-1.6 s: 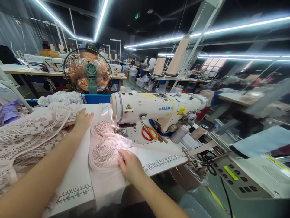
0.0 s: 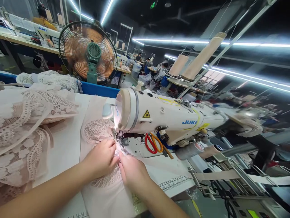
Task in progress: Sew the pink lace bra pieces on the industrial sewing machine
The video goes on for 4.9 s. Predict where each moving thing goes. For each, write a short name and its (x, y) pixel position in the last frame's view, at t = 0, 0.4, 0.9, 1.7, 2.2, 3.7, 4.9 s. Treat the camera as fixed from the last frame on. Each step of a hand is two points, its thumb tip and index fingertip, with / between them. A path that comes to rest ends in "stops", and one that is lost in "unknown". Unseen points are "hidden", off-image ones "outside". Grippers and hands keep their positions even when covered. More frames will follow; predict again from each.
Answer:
left hand: (117, 155)/(115, 152) (116, 156)/(114, 156) (118, 154)/(116, 151) (118, 150)/(115, 152) (117, 155)/(113, 155) (116, 160)/(116, 152) (117, 161)/(116, 154)
right hand: (121, 163)/(118, 153) (121, 164)/(118, 154) (121, 162)/(118, 152) (122, 159)/(119, 150) stops

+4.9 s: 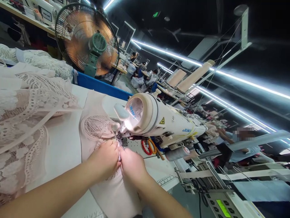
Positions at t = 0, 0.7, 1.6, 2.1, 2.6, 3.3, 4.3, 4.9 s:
left hand: (118, 162)/(116, 154) (119, 161)/(116, 152) (118, 159)/(115, 157) (117, 158)/(113, 156) (113, 158)/(111, 155) (118, 165)/(112, 161) (117, 171)/(119, 156) (118, 158)/(119, 152)
right hand: (122, 160)/(119, 148) (123, 160)/(120, 154) (123, 160)/(120, 154) (126, 161)/(120, 153) (124, 163)/(120, 158) (123, 166)/(123, 164) (122, 170)/(118, 151) (123, 169)/(119, 150)

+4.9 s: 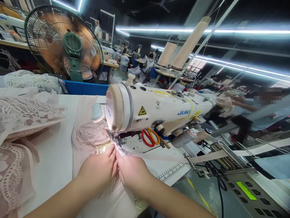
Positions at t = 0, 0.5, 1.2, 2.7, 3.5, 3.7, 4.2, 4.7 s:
left hand: (113, 160)/(116, 152) (115, 156)/(115, 152) (116, 154)/(115, 153) (113, 153)/(113, 148) (103, 153)/(110, 152) (107, 155)/(106, 158) (106, 184)/(114, 155) (113, 172)/(112, 149)
right hand: (122, 169)/(116, 151) (124, 168)/(119, 161) (124, 160)/(118, 150) (123, 159)/(116, 150) (121, 162)/(118, 159) (122, 161)/(118, 155) (118, 159)/(118, 153) (118, 160)/(117, 152)

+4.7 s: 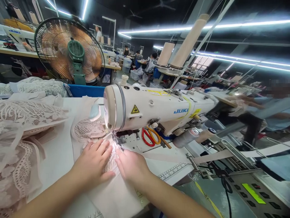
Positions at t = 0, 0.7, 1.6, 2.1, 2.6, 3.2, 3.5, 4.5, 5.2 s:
pink lace bra piece: (100, 155) (104, 150) (105, 152) (106, 150) (106, 148) (104, 145) (104, 140) (101, 138) (100, 133)
left hand: (112, 170)/(112, 148) (110, 159)/(109, 141) (110, 179)/(108, 160) (111, 176)/(107, 153) (106, 163)/(104, 143) (118, 185)/(122, 172) (114, 175)/(120, 166) (112, 181)/(121, 170) (111, 172)/(121, 166)
right hand: (117, 159)/(116, 151) (120, 161)/(118, 155) (121, 163)/(119, 161) (121, 163)/(119, 160) (122, 163)/(121, 163) (140, 179)/(133, 177) (135, 167)/(132, 166) outside (131, 171)/(123, 163)

